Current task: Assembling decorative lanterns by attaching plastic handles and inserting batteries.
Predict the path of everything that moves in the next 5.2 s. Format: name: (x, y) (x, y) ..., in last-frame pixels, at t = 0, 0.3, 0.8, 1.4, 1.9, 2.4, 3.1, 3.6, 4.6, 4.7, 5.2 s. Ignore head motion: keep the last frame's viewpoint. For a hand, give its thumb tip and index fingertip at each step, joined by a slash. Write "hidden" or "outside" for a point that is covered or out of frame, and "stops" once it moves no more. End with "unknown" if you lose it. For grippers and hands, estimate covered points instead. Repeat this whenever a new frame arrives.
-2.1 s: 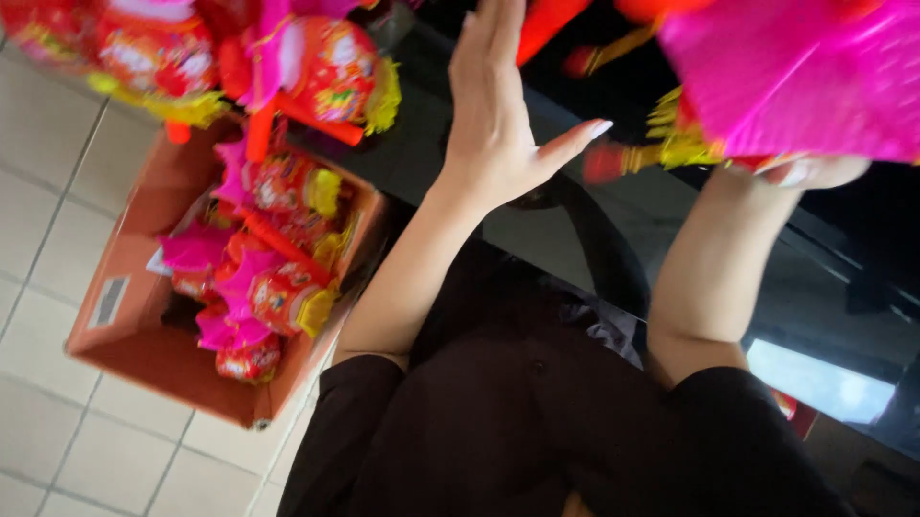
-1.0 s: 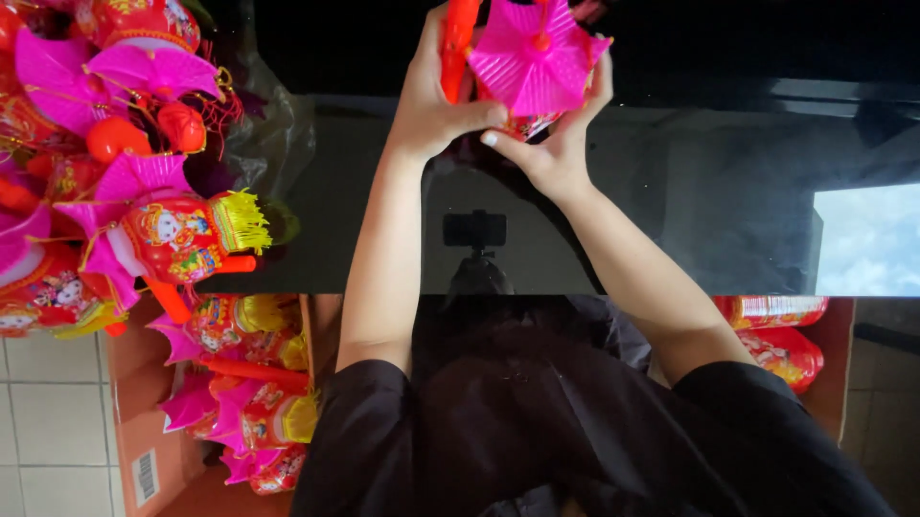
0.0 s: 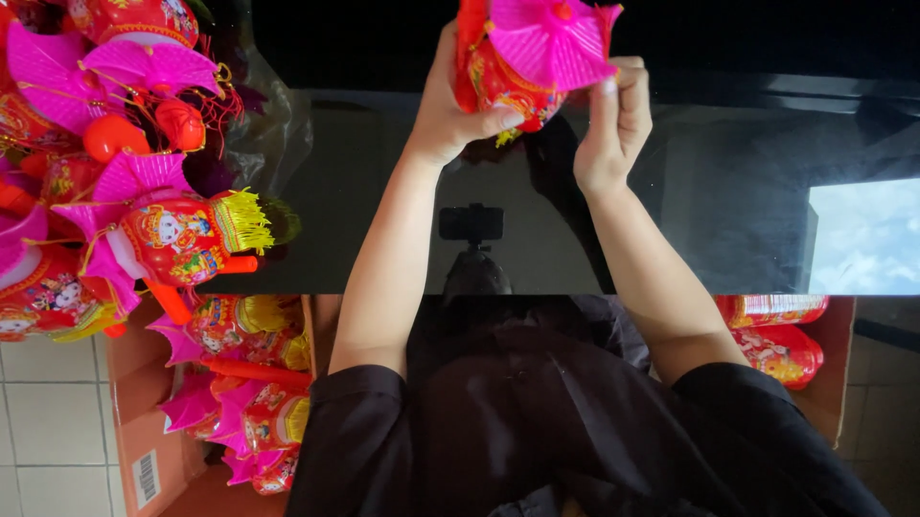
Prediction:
red lantern with pink roof: (535, 60) (509, 50) (548, 55) (522, 50) (567, 66) (539, 59) (466, 35) (521, 49) (550, 55) (550, 46) (527, 66)
red plastic handle: (469, 50) (438, 43) (468, 48) (463, 67) (454, 54) (473, 69) (443, 97) (461, 60) (469, 78) (466, 65) (466, 84)
left hand: (513, 114)/(489, 20) (497, 98)/(455, 8) (548, 115)/(458, 4) (519, 95)/(490, 15) (504, 109)/(504, 48) (530, 115)/(514, 30) (475, 62)/(451, 16) (530, 98)/(493, 17) (518, 96)/(509, 61) (515, 86)/(506, 52) (523, 103)/(509, 34)
right hand: (602, 82)/(593, 94) (543, 110)/(536, 126) (583, 79)/(595, 76) (545, 102)/(590, 34) (565, 124)/(591, 39) (524, 131)/(531, 92) (512, 154)/(504, 169) (530, 126)/(513, 111) (574, 105)/(557, 44) (572, 98)/(571, 37) (508, 135)/(534, 137)

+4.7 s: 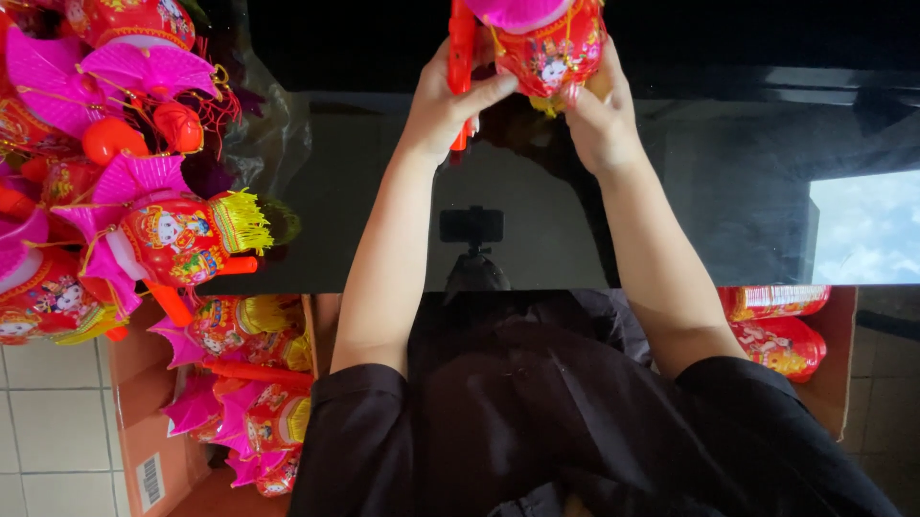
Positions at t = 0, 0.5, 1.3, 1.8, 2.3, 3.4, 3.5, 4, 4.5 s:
red lantern with pink roof: (543, 43) (521, 64) (467, 71) (494, 82) (490, 49) (525, 79) (513, 69) (531, 118) (538, 121)
red plastic handle: (460, 65) (461, 82) (424, 133) (432, 97) (423, 57) (618, 38) (639, 60) (629, 55) (672, 44)
left hand: (509, 84)/(500, 50) (518, 100)/(502, 33) (450, 107)/(463, 71) (458, 108)/(470, 81) (481, 76)/(459, 19) (449, 129)/(381, 50) (457, 128)/(391, 34) (489, 100)/(483, 94) (441, 114)/(439, 101)
right hand: (566, 94)/(564, 34) (504, 133)/(530, 134) (551, 143)/(520, 95) (500, 158)/(501, 184) (538, 101)/(543, 101) (632, 82)/(608, 33) (661, 90)/(639, 39) (647, 92)/(630, 51) (684, 85)/(670, 47)

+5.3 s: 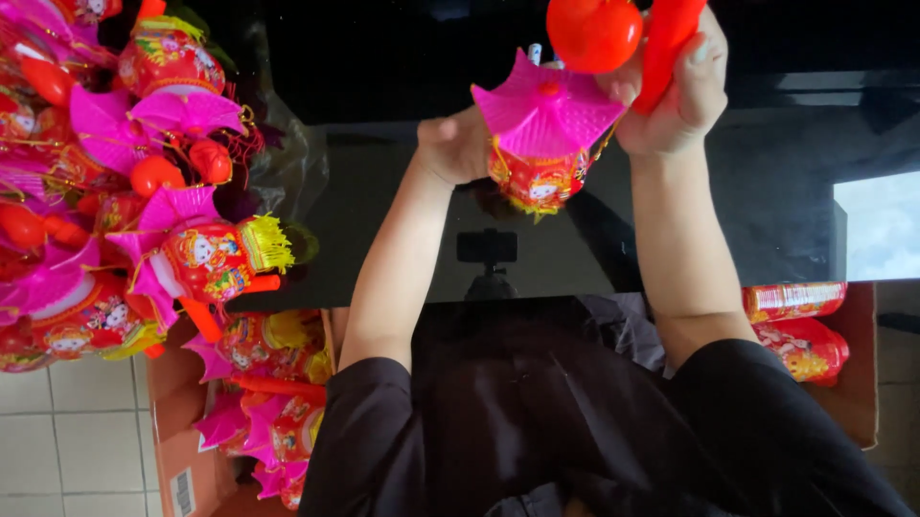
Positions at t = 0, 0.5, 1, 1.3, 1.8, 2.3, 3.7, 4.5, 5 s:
red lantern with pink roof: (543, 136) (487, 94) (463, 74) (466, 81) (475, 93) (476, 92) (486, 185) (396, 105) (396, 105)
red plastic handle: (666, 46) (605, 53) (570, 78) (568, 76) (574, 73) (570, 81) (572, 150) (560, 127) (521, 99)
left hand: (455, 128)/(513, 105) (460, 119)/(482, 60) (446, 99)/(467, 45) (447, 92)/(470, 56) (460, 109)/(485, 72) (469, 109)/(487, 69) (505, 215)/(477, 165) (556, 108)/(531, 103) (505, 81)/(514, 66)
right hand: (704, 45)/(654, 35) (626, 44)/(586, 47) (588, 61)/(552, 92) (586, 58)/(551, 91) (593, 52)/(556, 81) (585, 58)/(546, 73) (567, 166)/(562, 139) (558, 98)/(540, 117) (539, 119)/(535, 127)

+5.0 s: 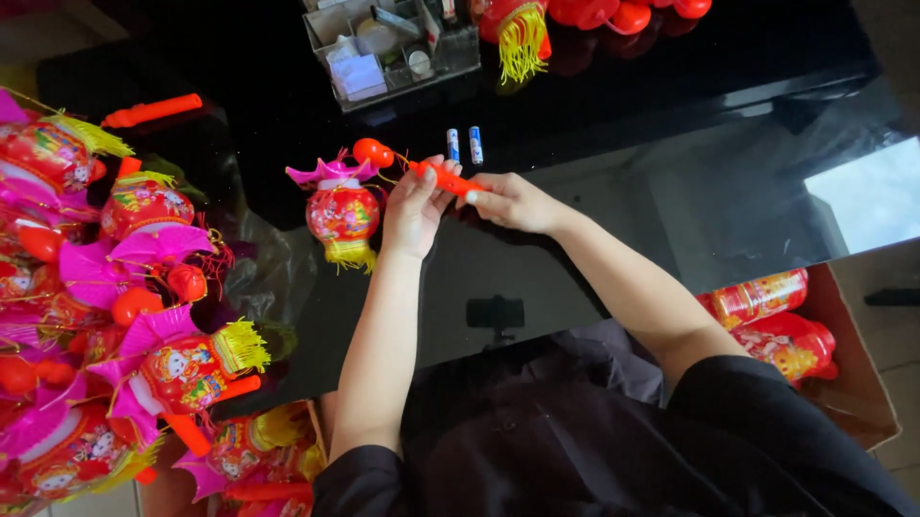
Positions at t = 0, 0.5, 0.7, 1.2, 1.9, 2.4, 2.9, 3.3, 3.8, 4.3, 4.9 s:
red plastic handle: (451, 182) (457, 184) (460, 188) (463, 184) (458, 186) (449, 191) (449, 188) (417, 190) stops
blue and white battery: (453, 145) (453, 145) (453, 145) (453, 145) (453, 145) (453, 145) (453, 145) (453, 145) (439, 157) (420, 162) hidden
blue and white battery: (476, 145) (476, 145) (476, 145) (476, 145) (476, 145) (476, 145) (476, 145) (476, 145) hidden hidden (443, 133)
left hand: (434, 171)/(441, 157) (416, 169)/(427, 160) (414, 170)/(427, 162) (419, 167)/(429, 159) (415, 165)/(425, 160) (401, 159)/(425, 166) (369, 161)/(394, 169) (391, 166)/(416, 166) (405, 163)/(412, 178) stops
right hand: (468, 196)/(468, 202) (474, 198)/(494, 198) (474, 203)/(492, 198) (480, 192)/(479, 177) (476, 202)/(479, 165) (466, 205)/(470, 209) (470, 203)/(466, 180) (467, 189)/(449, 181) (436, 162)/(434, 154) (425, 162)/(422, 151) (444, 141)/(443, 121)

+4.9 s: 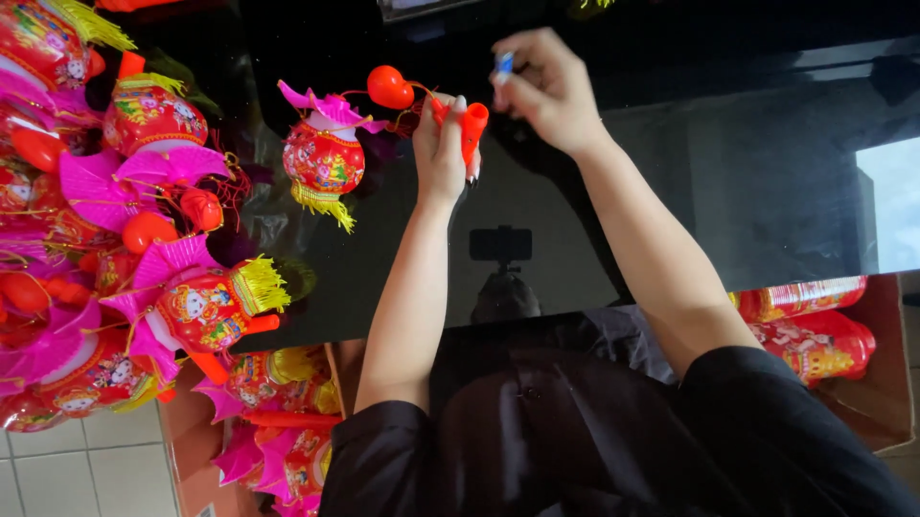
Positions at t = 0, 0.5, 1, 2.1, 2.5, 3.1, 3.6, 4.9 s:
red plastic handle: (470, 136) (472, 132) (478, 125) (501, 125) (500, 114) (505, 118) (499, 116) (518, 148)
blue and white battery: (503, 68) (489, 90) (490, 92) hidden hidden hidden hidden hidden
left hand: (460, 103)/(461, 121) (461, 101)/(465, 116) (448, 94)/(464, 108) (480, 97)/(471, 71) (485, 100)/(475, 67) (487, 102)/(483, 66) (488, 104)/(484, 68) (488, 124)/(490, 89)
right hand: (501, 78)/(504, 51) (490, 102)/(489, 72) (478, 132)/(475, 107) (492, 140)/(504, 108) (506, 121)/(501, 113) (506, 137)/(511, 118) (507, 124)/(498, 128) (523, 122)/(499, 151)

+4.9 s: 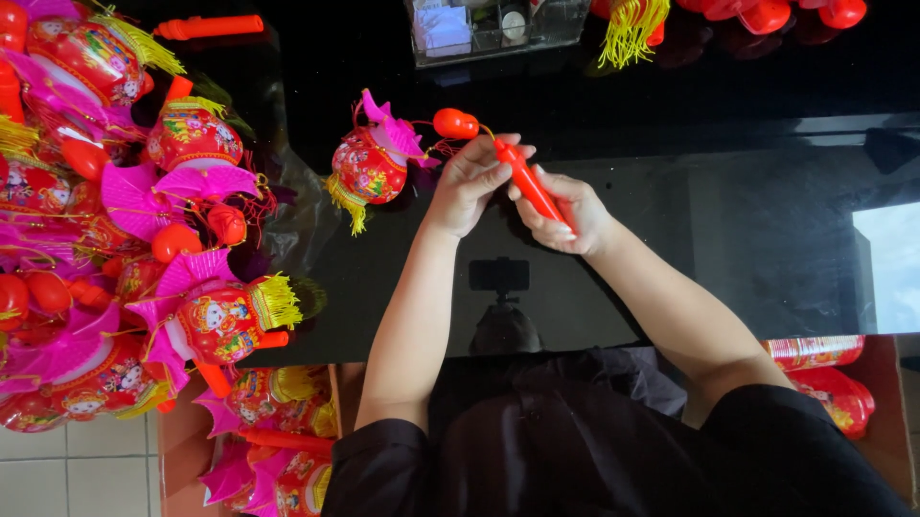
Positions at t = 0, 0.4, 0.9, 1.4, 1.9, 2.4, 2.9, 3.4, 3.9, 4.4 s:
red lantern with pink roof: (369, 165) (369, 165) (369, 165) (454, 154) (464, 159) (469, 164) (490, 193) (518, 249) (508, 265) (480, 206)
red plastic handle: (536, 192) (527, 170) (560, 163) (563, 148) (562, 148) (557, 148) (567, 174) (574, 182) (565, 243) (548, 208)
left hand: (511, 169)/(514, 138) (515, 162)/(513, 133) (423, 134)/(408, 98) (454, 137)/(447, 123) (434, 148)/(464, 137) (446, 153)/(467, 137) (465, 165)/(493, 169) (515, 279)/(492, 198) (506, 293)/(515, 291) (491, 211)/(471, 185)
right hand: (542, 169)/(518, 194) (521, 190)/(532, 161) (558, 145)/(546, 134) (566, 130)/(543, 151) (567, 130)/(541, 152) (563, 133)/(539, 154) (569, 142)/(541, 155) (586, 238)/(581, 212) (591, 305)/(555, 277) (553, 184)/(542, 187)

